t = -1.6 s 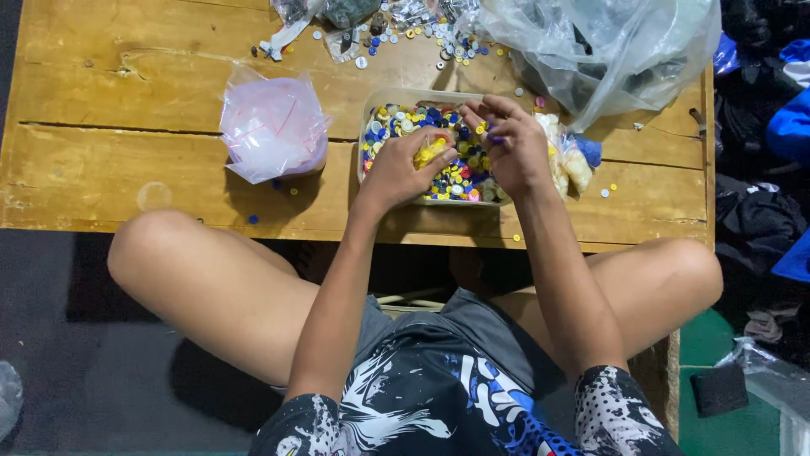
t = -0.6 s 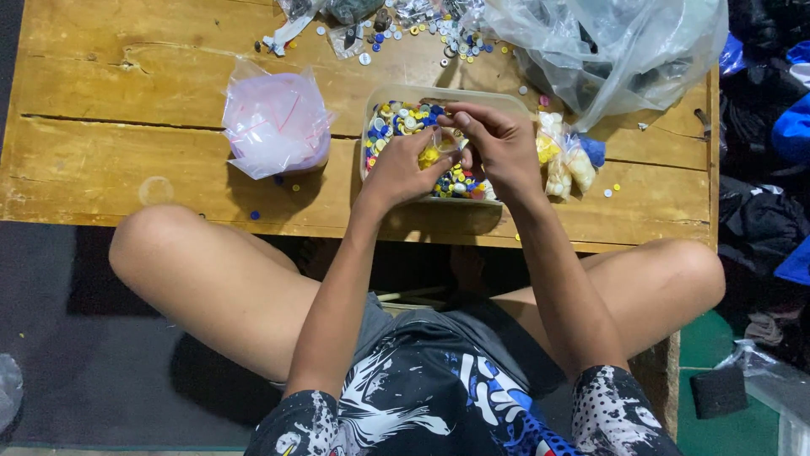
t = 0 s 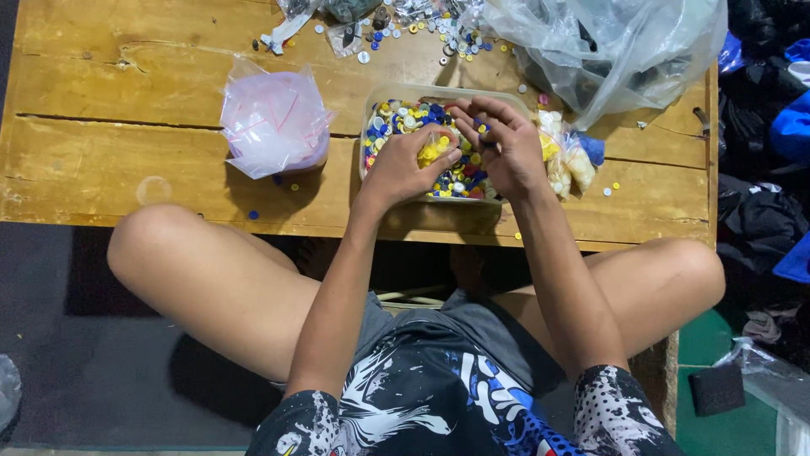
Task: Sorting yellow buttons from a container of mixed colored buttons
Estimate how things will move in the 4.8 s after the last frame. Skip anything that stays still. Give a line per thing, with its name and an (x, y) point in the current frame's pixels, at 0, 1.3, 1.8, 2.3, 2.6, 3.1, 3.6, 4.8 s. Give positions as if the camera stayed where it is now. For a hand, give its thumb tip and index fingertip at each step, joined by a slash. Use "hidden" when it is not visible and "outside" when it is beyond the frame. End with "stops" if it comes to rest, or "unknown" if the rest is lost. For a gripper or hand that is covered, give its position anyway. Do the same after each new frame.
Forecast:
small clear bag of yellow buttons: (434, 148) (420, 135) (422, 124) (414, 118) (415, 115) (413, 115) (412, 127) (433, 150)
left hand: (457, 161)/(457, 144) (443, 129)/(444, 131) (446, 135)/(433, 104) (432, 120)/(428, 100) (430, 136)/(415, 94) (434, 128)/(420, 96) (445, 126)/(429, 109) (458, 153)/(449, 133)
right hand: (480, 138)/(471, 101) (499, 94)/(473, 89) (600, 109)/(576, 103) (637, 195)/(650, 205) (582, 172)/(591, 168) (549, 181)/(558, 160) (450, 167)/(448, 154) (472, 135)/(463, 123)

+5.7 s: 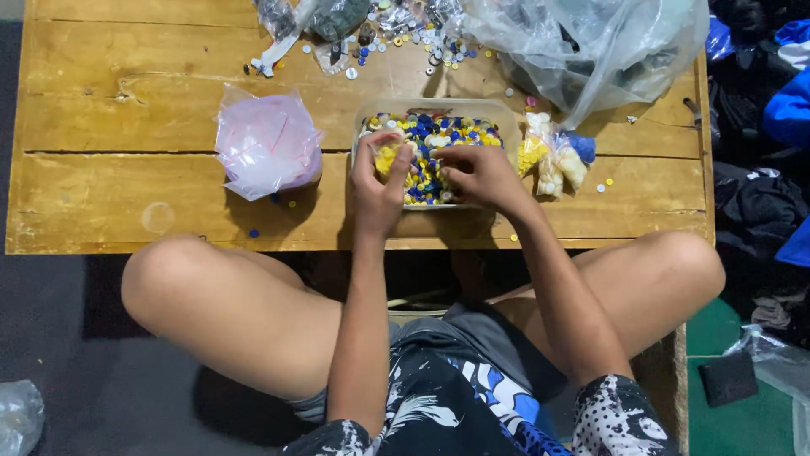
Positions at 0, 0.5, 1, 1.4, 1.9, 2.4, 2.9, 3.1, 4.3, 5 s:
small clear bag of yellow buttons: (389, 158) (396, 185) (411, 162) (413, 164) (416, 164) (423, 170) (421, 165) (420, 163) (397, 151) (399, 157)
left hand: (407, 144)/(400, 137) (422, 178)/(411, 164) (436, 162)/(424, 145) (437, 162)/(425, 146) (441, 165)/(428, 148) (443, 182)/(433, 159) (438, 181)/(431, 155) (430, 183)/(428, 154) (423, 146)/(402, 131) (425, 150)/(408, 138)
right hand: (446, 172)/(435, 156) (450, 163)/(442, 146) (461, 156)/(447, 143) (455, 155)/(442, 145) (460, 166)/(448, 145) (454, 154)/(441, 132) (450, 146)/(424, 116) (453, 141)/(426, 109) (438, 173)/(426, 163) (446, 165)/(436, 151)

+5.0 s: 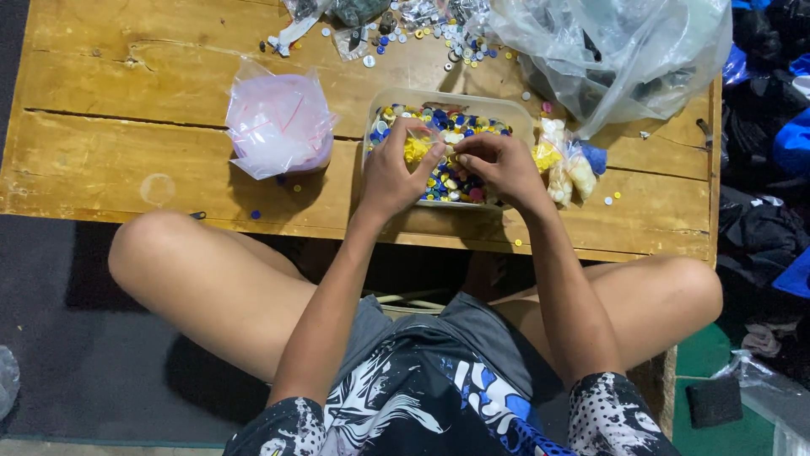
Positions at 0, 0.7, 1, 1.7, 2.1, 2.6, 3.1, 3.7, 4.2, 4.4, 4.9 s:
small clear bag of yellow buttons: (418, 148) (419, 151) (423, 153) (432, 163) (437, 164) (427, 156) (420, 155) (420, 153) (421, 154) (428, 159) (437, 169)
left hand: (445, 143)/(428, 130) (444, 146)/(429, 132) (450, 152)/(433, 135) (456, 179)/(442, 152) (429, 188)/(435, 157) (446, 154)/(444, 142) (446, 146)/(430, 135) (444, 147)/(428, 136) (447, 152)/(432, 137) (450, 160)/(437, 144) (450, 187)/(440, 162)
right hand: (462, 162)/(452, 147) (462, 150)/(460, 143) (476, 141)/(473, 136) (481, 152)/(468, 133) (462, 153)/(433, 140) (463, 133)/(447, 111) (447, 172)/(445, 161) (457, 156)/(458, 144) (467, 156)/(457, 139) (469, 149)/(468, 137) (465, 153)/(451, 142)

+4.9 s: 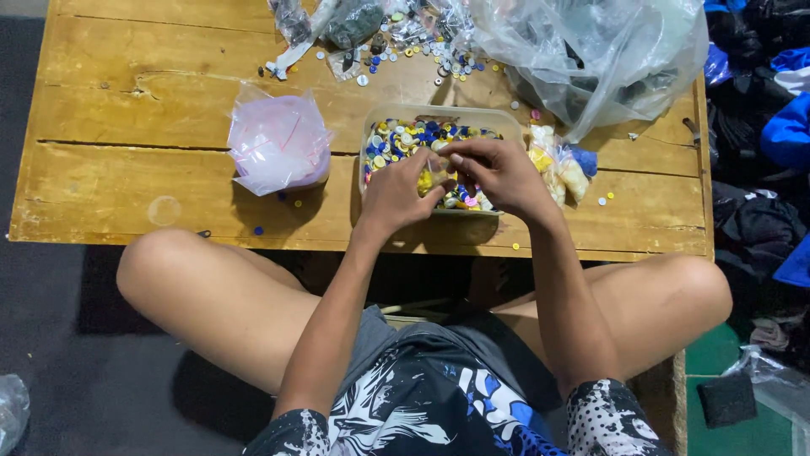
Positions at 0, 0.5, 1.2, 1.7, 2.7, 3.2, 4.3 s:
small clear bag of yellow buttons: (430, 177) (431, 177) (433, 176) (432, 176) (430, 170) (417, 150) (411, 146)
left hand: (444, 195)/(433, 170) (444, 193)/(435, 169) (445, 190)/(437, 167) (445, 190)/(434, 165) (427, 196)/(430, 165) (437, 163)/(426, 134) (427, 161)/(415, 131)
right hand: (456, 160)/(442, 151) (464, 153)/(449, 144) (464, 153)/(451, 141) (453, 163)/(442, 146) (451, 158)/(418, 136) (483, 153)/(460, 130) (472, 167)/(461, 141)

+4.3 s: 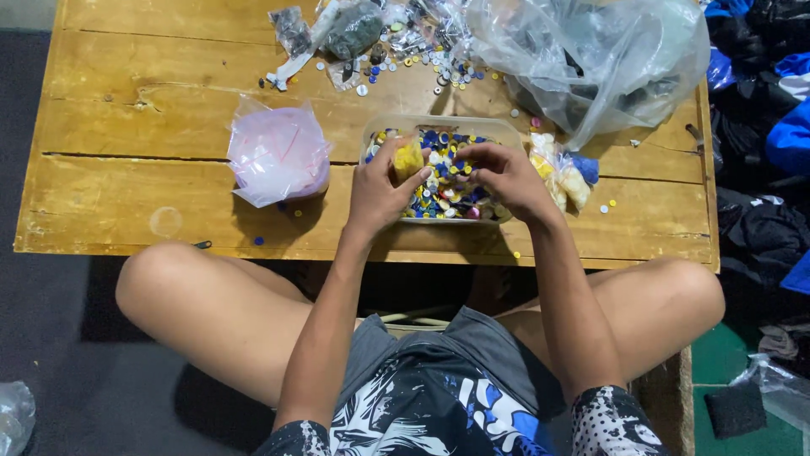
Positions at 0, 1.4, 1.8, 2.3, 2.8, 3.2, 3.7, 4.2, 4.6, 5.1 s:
small clear bag of yellow buttons: (408, 158) (415, 168) (415, 164) (418, 167) (418, 174) (423, 183) (426, 183) (423, 179) (416, 168) (426, 181)
left hand: (424, 172)/(412, 143) (439, 174)/(425, 164) (437, 168)/(429, 159) (439, 172)/(434, 158) (440, 182)/(433, 167) (432, 199)/(444, 176) (423, 207)/(443, 169) (444, 193)/(434, 171) (442, 173)/(430, 151) (430, 200)/(437, 170)
right hand: (470, 177)/(459, 152) (462, 164)/(454, 145) (462, 161)/(461, 148) (459, 183)/(452, 175) (464, 171)/(461, 160) (440, 175)/(432, 167) (450, 163)/(434, 155) (470, 186)/(466, 182) (464, 177)/(461, 169) (446, 158)/(436, 157)

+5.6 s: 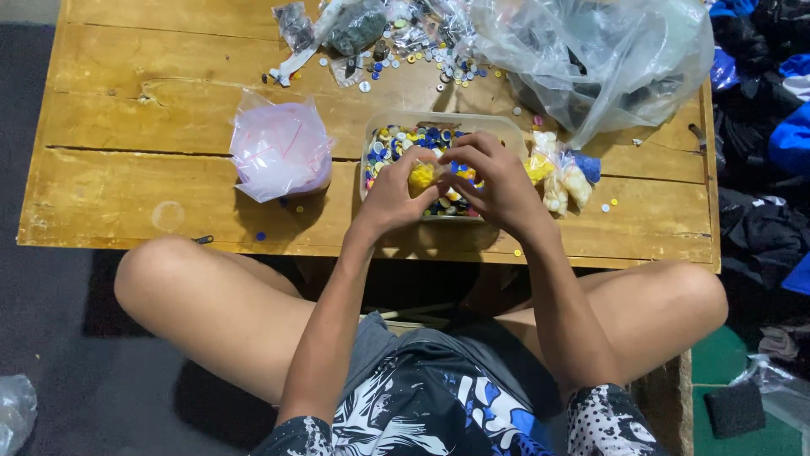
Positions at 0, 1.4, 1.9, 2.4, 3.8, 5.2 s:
small clear bag of yellow buttons: (424, 175) (438, 175) (432, 169) (424, 157) (428, 173) (420, 170)
left hand: (440, 192)/(440, 158) (446, 196)/(446, 163) (428, 187)/(447, 162) (433, 178)/(432, 152) (445, 181)/(434, 161) (443, 168)/(428, 154)
right hand: (449, 173)/(442, 156) (457, 171)/(450, 160) (453, 173)/(439, 162) (484, 152)/(467, 134) (459, 152)/(453, 145) (485, 130)/(477, 120)

